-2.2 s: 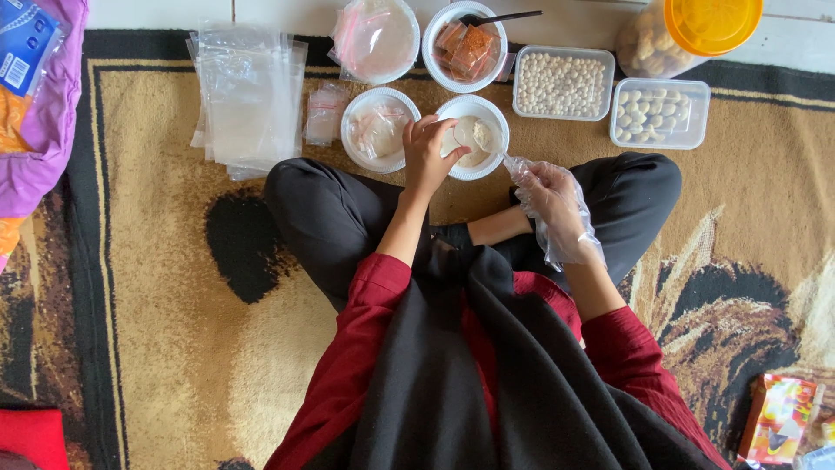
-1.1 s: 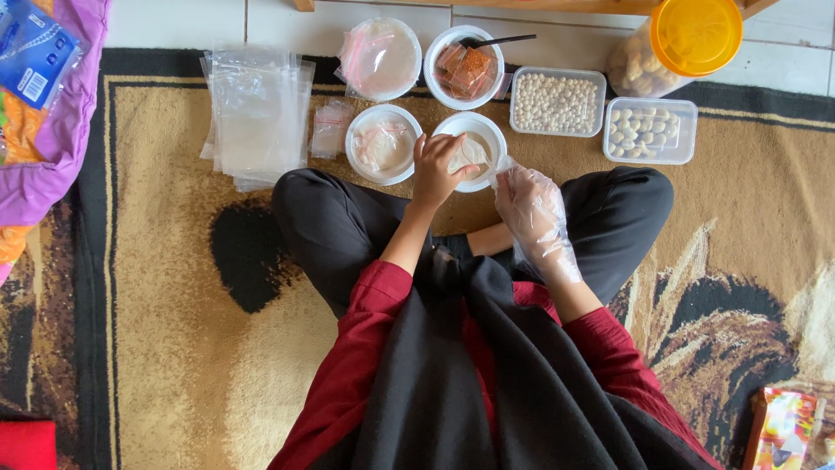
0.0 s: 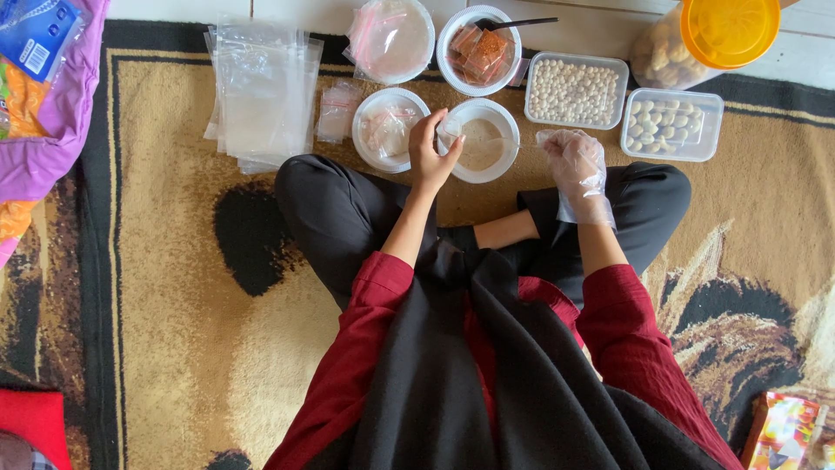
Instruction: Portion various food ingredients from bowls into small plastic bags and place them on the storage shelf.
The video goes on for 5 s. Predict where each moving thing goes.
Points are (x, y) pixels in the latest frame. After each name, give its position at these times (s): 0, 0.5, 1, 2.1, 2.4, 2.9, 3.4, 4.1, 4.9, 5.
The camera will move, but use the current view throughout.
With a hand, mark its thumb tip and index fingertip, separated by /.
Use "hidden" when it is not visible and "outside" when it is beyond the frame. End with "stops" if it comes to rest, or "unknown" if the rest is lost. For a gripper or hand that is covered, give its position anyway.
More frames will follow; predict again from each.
clear plastic spoon: (511, 144) (505, 157) (497, 166) (500, 142) (492, 149) (492, 142) (502, 158) (494, 151) (485, 144) (487, 145)
small clear bag of white powder: (450, 132) (449, 131) (445, 132) (459, 144) (462, 145) (461, 141) (443, 127) (468, 157) (420, 135) (420, 136)
left hand: (462, 138)/(446, 108) (463, 138)/(446, 109) (459, 137)/(443, 109) (471, 153)/(466, 122) (476, 157)/(470, 123) (476, 149)/(465, 117) (457, 135)/(440, 101) (469, 169)/(469, 124) (439, 145)/(424, 112) (438, 146)/(425, 114)
right hand: (546, 143)/(546, 147) (530, 155)/(525, 160) (517, 169)/(510, 176) (542, 157)/(542, 168) (516, 160)/(527, 170) (515, 153)/(521, 169) (521, 161)/(519, 164) (489, 155)/(489, 153) (505, 166)/(515, 171) (507, 164)/(516, 172)

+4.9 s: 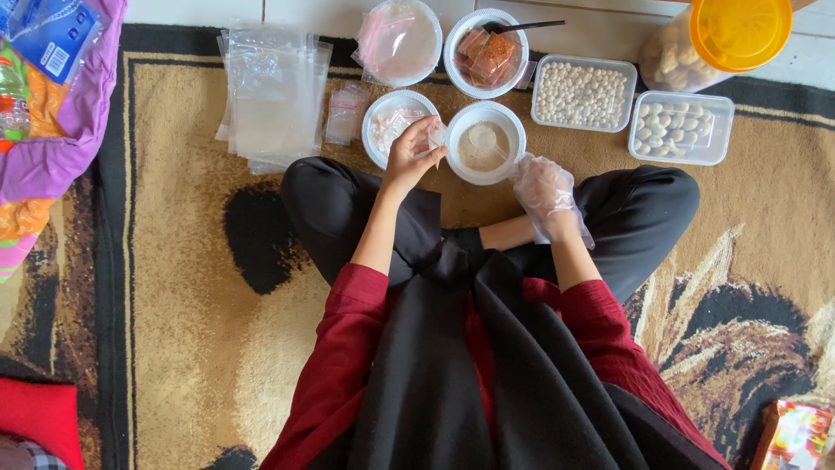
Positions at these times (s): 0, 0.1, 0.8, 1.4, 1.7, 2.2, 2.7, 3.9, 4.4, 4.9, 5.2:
clear plastic spoon: (497, 148) (499, 148) (500, 149) (500, 147) (501, 143) (492, 148) (512, 154) (509, 159) (493, 166) (478, 170) (480, 172)
right hand: (516, 169)/(527, 174) (519, 168)/(528, 176) (512, 167)/(513, 163) (512, 177)/(515, 179) (515, 163)/(521, 173) (509, 168)/(502, 172) (527, 170)/(515, 179) (525, 172)/(521, 179) (504, 179)/(506, 188) (485, 187)/(483, 198) (489, 187)/(484, 202)

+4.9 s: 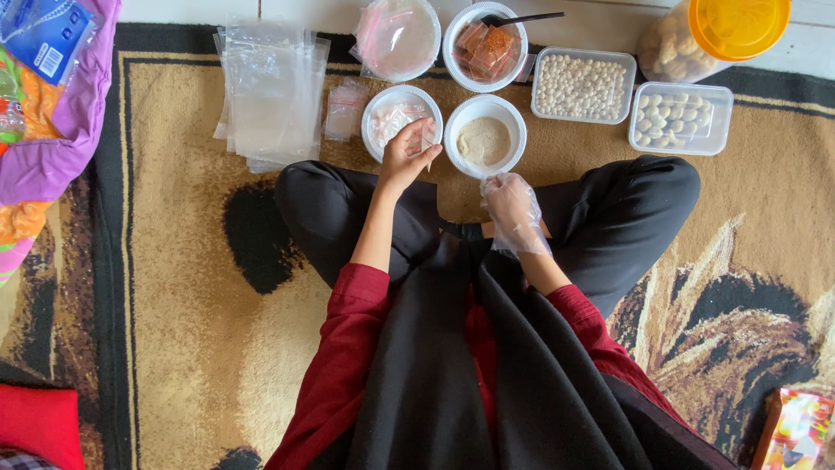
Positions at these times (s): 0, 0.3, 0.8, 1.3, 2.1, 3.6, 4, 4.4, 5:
clear plastic spoon: (479, 164) (481, 167) (507, 152) (490, 154) (489, 156) (491, 145) (509, 155) (503, 145) (487, 150)
small clear bag of white powder: (427, 137) (430, 144) (452, 150) (455, 152) (458, 148) (435, 131) stops
left hand: (443, 146)/(431, 117) (451, 153)/(439, 123) (462, 164)/(462, 131) (468, 166)/(467, 132) (471, 155)/(460, 123) (455, 139)/(435, 111) stops
right hand: (486, 181)/(484, 193) (490, 181)/(485, 196) (529, 170)/(525, 171) (514, 170)/(523, 174) (512, 162)/(524, 161) (505, 164)/(506, 175) (518, 173)/(509, 179) (509, 171)/(500, 177) (500, 170)/(495, 169)

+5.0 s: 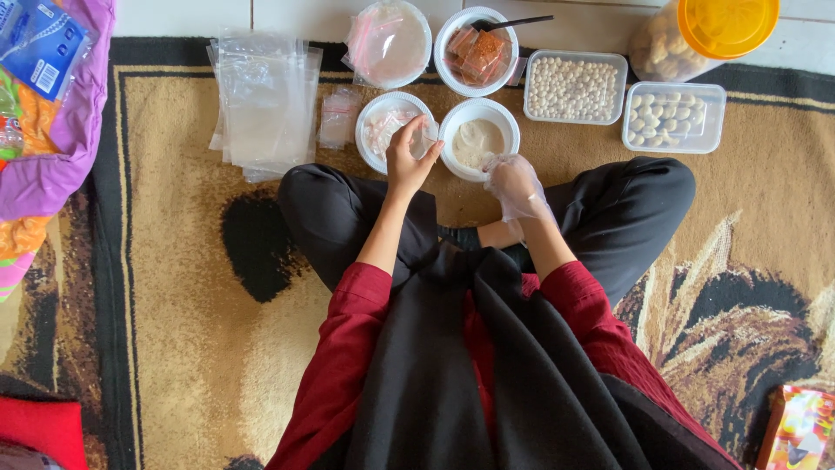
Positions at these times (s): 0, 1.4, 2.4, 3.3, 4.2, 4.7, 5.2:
clear plastic spoon: (479, 151) (500, 165) hidden hidden hidden hidden hidden
small clear bag of white powder: (425, 136) (425, 138) (486, 158) (496, 157) (517, 146) (524, 144) (524, 146)
left hand: (444, 143)/(423, 116) (445, 146)/(425, 118) (483, 169)/(479, 131) (484, 139)/(480, 129) (506, 150)/(510, 134) (511, 145)/(511, 145) (512, 147)/(514, 145)
right hand: (493, 171)/(487, 170) (515, 164)/(515, 172) (502, 155)/(498, 154) (506, 169)/(512, 134) (526, 142)/(531, 135) (542, 136)/(546, 136) (533, 147)/(540, 143)

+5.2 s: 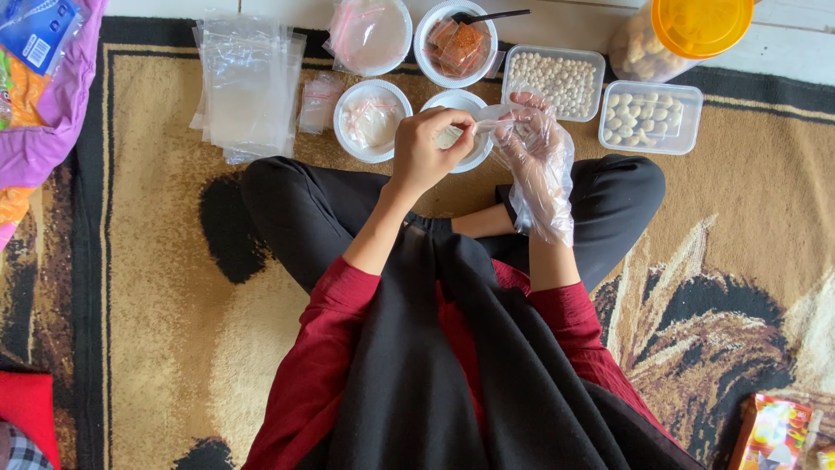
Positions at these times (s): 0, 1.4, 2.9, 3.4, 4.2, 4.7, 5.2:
small clear bag of white powder: (485, 127) (484, 145) (466, 137) (468, 126) (474, 149) (453, 135) (448, 140)
left hand: (474, 127)/(476, 125) (475, 134)/(477, 134) (462, 138)/(452, 142) (465, 139)/(453, 142) (470, 156)/(457, 159) (459, 142)/(448, 139) (456, 137)/(443, 124)
right hand: (492, 126)/(502, 124) (495, 132)/(511, 123) (472, 133)/(485, 137) (477, 120)/(487, 121) (486, 149)/(503, 134) (469, 141)/(491, 98) (462, 136)/(486, 81)

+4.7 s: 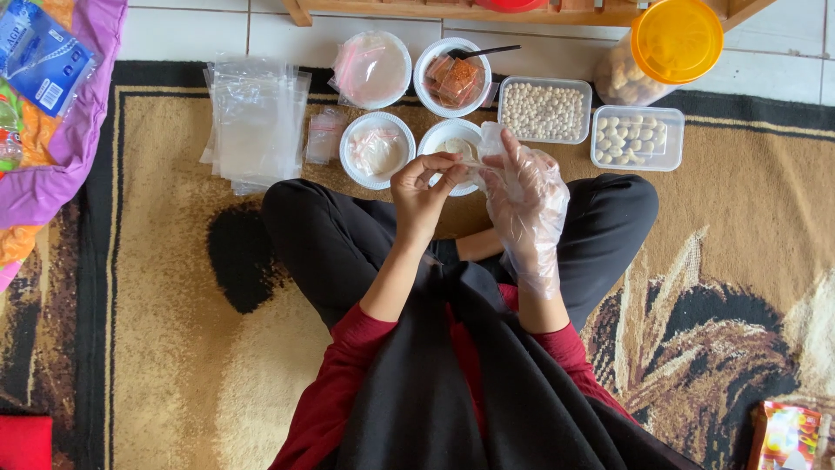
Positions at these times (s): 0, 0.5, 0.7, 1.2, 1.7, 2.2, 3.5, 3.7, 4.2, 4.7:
small clear bag of white powder: (471, 162) (466, 167) (457, 157) (436, 162) (379, 139) (377, 136) (374, 147) stops
small clear bag of red seasoning: hidden hidden hidden hidden hidden (452, 84) (469, 129) (477, 144) (495, 176) (492, 182)
left hand: (469, 167)/(459, 165) (466, 163)/(453, 152) (454, 152)/(445, 144) (440, 161)/(435, 153) (383, 145)/(378, 135) (371, 146)/(361, 127) (471, 139)/(463, 121) (467, 143)/(456, 126) (486, 161)/(490, 173) (488, 173)/(484, 161)
right hand: (482, 167)/(503, 128) (475, 162)/(496, 112) (473, 152)/(483, 102) (454, 164)/(460, 114) (479, 137)/(483, 91) (450, 106)/(455, 67) (492, 114)/(496, 123) (501, 127)/(505, 139) (517, 148)/(514, 168) (514, 152)/(512, 174)

